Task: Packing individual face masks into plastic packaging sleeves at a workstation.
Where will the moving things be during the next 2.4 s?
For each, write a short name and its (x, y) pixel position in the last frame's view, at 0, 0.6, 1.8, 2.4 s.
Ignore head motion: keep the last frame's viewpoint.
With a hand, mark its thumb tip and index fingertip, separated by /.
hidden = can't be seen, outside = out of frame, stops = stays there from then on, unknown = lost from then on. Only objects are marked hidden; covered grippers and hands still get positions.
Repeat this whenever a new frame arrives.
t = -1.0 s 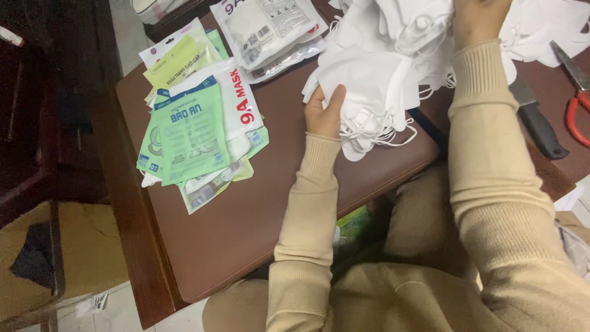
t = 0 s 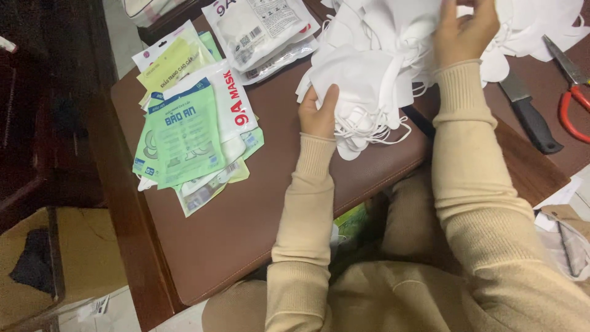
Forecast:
stack of white face masks: (355, 97) (355, 104) (347, 92) (337, 86)
single white face mask: (413, 25) (351, 76) hidden hidden
left hand: (335, 86)/(329, 75) (326, 81)/(327, 75) (318, 84)/(312, 83) (317, 86)/(313, 79)
right hand: outside/(458, 4) (374, 73)/(384, 70) (351, 109)/(383, 54) (472, 63)/(531, 8)

